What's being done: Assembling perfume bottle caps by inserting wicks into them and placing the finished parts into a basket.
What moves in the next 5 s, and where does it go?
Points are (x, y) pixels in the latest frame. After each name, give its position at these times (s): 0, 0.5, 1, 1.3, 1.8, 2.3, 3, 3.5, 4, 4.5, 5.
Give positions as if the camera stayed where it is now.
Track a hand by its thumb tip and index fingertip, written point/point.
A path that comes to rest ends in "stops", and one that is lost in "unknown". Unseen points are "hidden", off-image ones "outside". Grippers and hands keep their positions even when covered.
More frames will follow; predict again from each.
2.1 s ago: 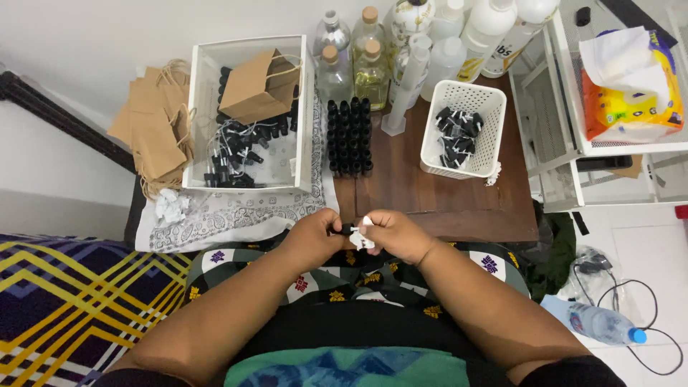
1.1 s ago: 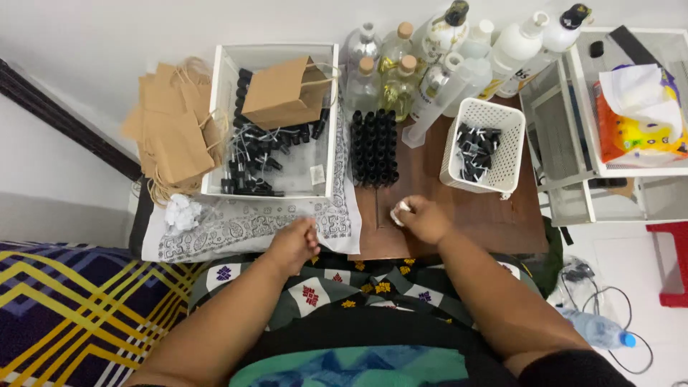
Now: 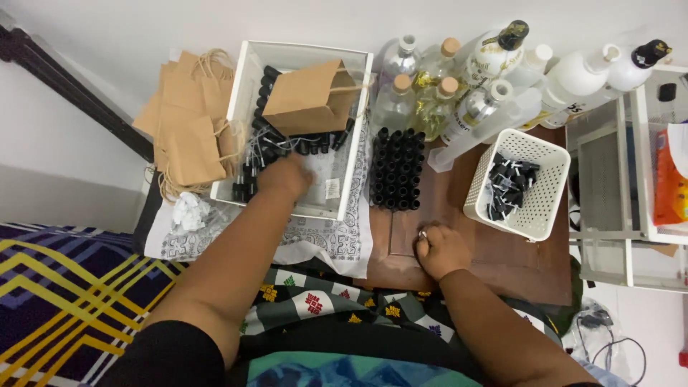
crumpled white tissue: (423, 234) (422, 228) (396, 298) (400, 323) (421, 325) (510, 294) (438, 319) (393, 335) (393, 339) (394, 344) (394, 349)
black spray pump cap: hidden (258, 203) (298, 248) (326, 279) (381, 341) (369, 345) (378, 314) (371, 309) (311, 278) (346, 309) (335, 310)
thin translucent dip tube: hidden (282, 172) (430, 275) (437, 301) (423, 314) (403, 282) (352, 279) (337, 271) (270, 243) (325, 273) (323, 274)
small clear plastic overcap: hidden hidden hidden hidden hidden hidden (386, 322) (380, 319) (380, 327) (380, 336) (363, 325)
left hand: (310, 174)/(298, 166) (269, 203)/(268, 198) (384, 306)/(382, 323) (398, 320)/(392, 332) (388, 312)/(397, 333) (378, 326)/(395, 320) (374, 318)/(395, 308) (360, 293)/(378, 289) (296, 268)/(320, 266) (371, 320)/(361, 304) (362, 324)/(351, 311)
right hand: (419, 239)/(427, 240) (417, 231)/(419, 230) (388, 319)/(382, 277) (395, 330)/(387, 304) (427, 317)/(417, 310) (519, 285)/(508, 286) (375, 323)/(384, 332) (369, 333)/(391, 332) (367, 347)/(380, 346) (377, 350)/(366, 304) (402, 353)/(379, 338)

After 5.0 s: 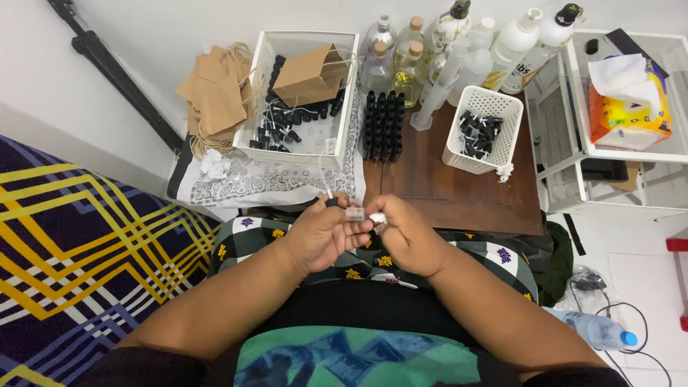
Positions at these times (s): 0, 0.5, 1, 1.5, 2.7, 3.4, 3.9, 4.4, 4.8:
black spray pump cap: (332, 202) (336, 207) (340, 212) (350, 216) (341, 212) (340, 209) (345, 213) (346, 215) (349, 217)
thin translucent dip tube: (323, 172) (319, 167) (337, 178) (357, 174) (336, 177) (337, 173) (349, 178) (357, 180) (363, 181)
small clear plastic overcap: (355, 214) (358, 221) (362, 221) (370, 224) (365, 219) stops
left hand: (353, 213)/(345, 203) (359, 215)/(349, 207) (357, 214)/(362, 206) (369, 223)/(371, 211) (373, 219)/(353, 216) (373, 213)/(351, 210) (373, 217)/(358, 215) (375, 220)/(358, 219) (379, 227)/(361, 221)
right hand: (384, 221)/(365, 211) (368, 226)/(361, 217) (370, 226)/(369, 216) (393, 226)/(385, 213) (382, 226)/(384, 222) (382, 223)/(385, 215) (386, 224)/(388, 219) (388, 226)/(390, 220) (382, 227)/(382, 227)

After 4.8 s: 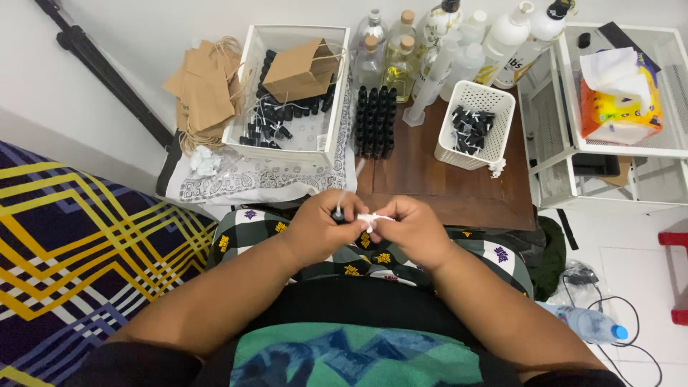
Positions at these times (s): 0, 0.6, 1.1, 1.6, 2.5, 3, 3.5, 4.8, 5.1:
crumpled white tissue: (372, 219) (372, 216) (371, 216) (371, 215) (378, 210) (382, 210) (399, 193) (385, 220) (394, 215)
black spray pump cap: (339, 215) (340, 214) (337, 212) (329, 201) (329, 203) (343, 203) (351, 188) (373, 215) (390, 200)
thin translucent dip tube: (353, 178) (340, 176) (328, 174) (325, 167) (320, 165) (340, 171) (347, 157) (369, 178) (388, 169)
small clear plastic overcap: (359, 216) (360, 213) (356, 212) (353, 210) (355, 203) (369, 205) (380, 190) hidden hidden
left hand: (369, 225)/(350, 219) (366, 221)/(352, 212) (359, 218)/(343, 207) (346, 193)/(344, 200) (357, 208)/(339, 198) (371, 211)/(353, 202) (374, 191)/(361, 183) (367, 206)/(359, 199) (348, 197)/(351, 199)
right hand: (372, 225)/(372, 224) (375, 221)/(376, 212) (377, 221)/(376, 215) (375, 222)/(376, 216) (381, 216)/(386, 208) (386, 219)/(376, 198) (385, 194)/(387, 189) (361, 234)/(361, 200) (373, 214)/(376, 187)

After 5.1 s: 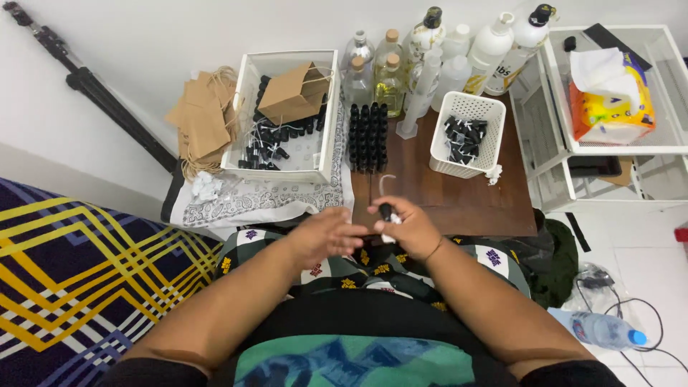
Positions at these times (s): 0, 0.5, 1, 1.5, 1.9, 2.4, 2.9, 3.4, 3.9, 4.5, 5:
crumpled white tissue: (391, 227) (419, 223) (425, 219) (425, 217) (423, 218) (425, 219) (426, 214) (400, 220) (397, 231) (354, 218) (330, 229)
black spray pump cap: (386, 212) (421, 200) (435, 196) (428, 199) (424, 200) (431, 197) (426, 198) (393, 211) (354, 216) (341, 233) (325, 236)
thin translucent dip tube: (383, 182) (429, 176) (446, 179) (440, 179) (438, 179) (444, 178) (438, 177) (402, 181) (364, 164) (372, 188) (348, 196)
left hand: (345, 211)/(349, 212) (287, 201)/(297, 204) (278, 200)/(297, 194) (273, 200)/(298, 192) (271, 199)/(298, 193) (272, 199)/(298, 194) (274, 199)/(299, 195) (326, 216)/(346, 214) (356, 218)/(367, 208) (343, 234)/(357, 223) (325, 240)/(334, 235)
right hand: (370, 227)/(372, 200) (407, 207)/(415, 190) (423, 197)/(430, 187) (414, 203)/(424, 190) (409, 206)/(418, 193) (417, 200)/(426, 190) (413, 203)/(422, 191) (379, 226)/(384, 204) (386, 246)/(388, 187) (366, 223)/(348, 198) (334, 233)/(329, 210)

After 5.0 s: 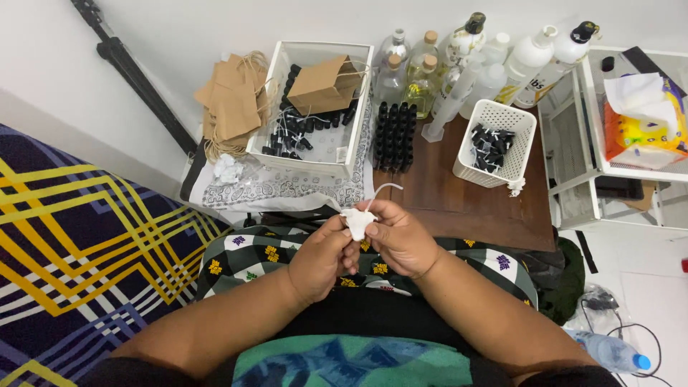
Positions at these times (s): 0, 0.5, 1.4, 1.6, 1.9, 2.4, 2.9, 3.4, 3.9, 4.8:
crumpled white tissue: (358, 221) (345, 215) (367, 196) (378, 187) (404, 169) (353, 212) (380, 191) (403, 176) (366, 212) (402, 185)
black spray pump cap: (352, 228) (335, 230) (338, 236) (337, 236) (336, 237) (339, 234) (346, 234) (351, 235) (353, 233) (362, 235)
thin translucent dip tube: (380, 190) (375, 193) (364, 207) (364, 209) (365, 203) (372, 193) (371, 207) (382, 205) (381, 194) (385, 208)
left hand: (352, 232)/(361, 228) (344, 232)/(347, 228) (341, 238)/(350, 238) (341, 239)/(350, 238) (337, 240)/(346, 241) (346, 237)/(353, 235) (348, 239)/(358, 237) (351, 241)/(361, 241) (355, 233)/(364, 233) (364, 236)/(372, 236)
right hand: (363, 226)/(358, 203) (347, 217)/(343, 219) (367, 198)/(363, 201) (377, 188)/(374, 191) (402, 170)/(398, 174) (346, 215)/(355, 228) (375, 193)/(376, 206) (399, 179)/(402, 189) (361, 219)/(365, 227) (395, 187)/(399, 196)

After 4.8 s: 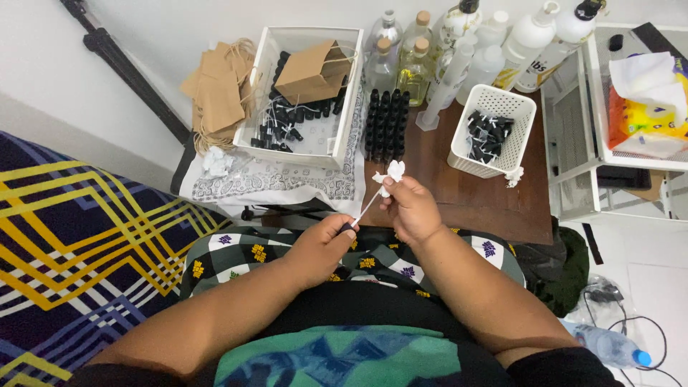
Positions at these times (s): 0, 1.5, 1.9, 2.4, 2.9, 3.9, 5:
crumpled white tissue: (390, 176) (395, 203) (403, 200) (471, 168) (480, 164) (433, 190) hidden
black spray pump cap: (347, 228) (370, 209) (381, 205) (380, 207) (378, 204) (285, 189) (293, 178)
thin translucent dip tube: (373, 200) (391, 182) (404, 174) (481, 138) (485, 145) (434, 142) hidden
left hand: (349, 229)/(358, 229) (371, 209)/(379, 210) (384, 207)/(390, 211) (381, 211)/(388, 213) (376, 205)/(386, 207) (283, 188)/(286, 193) (289, 177)/(294, 178)
right hand: (384, 178)/(388, 187) (382, 198)/(376, 197) (392, 191)/(386, 197) (480, 152)/(473, 158) (466, 155)/(468, 162) (429, 186)/(436, 178) (429, 150)/(429, 164)

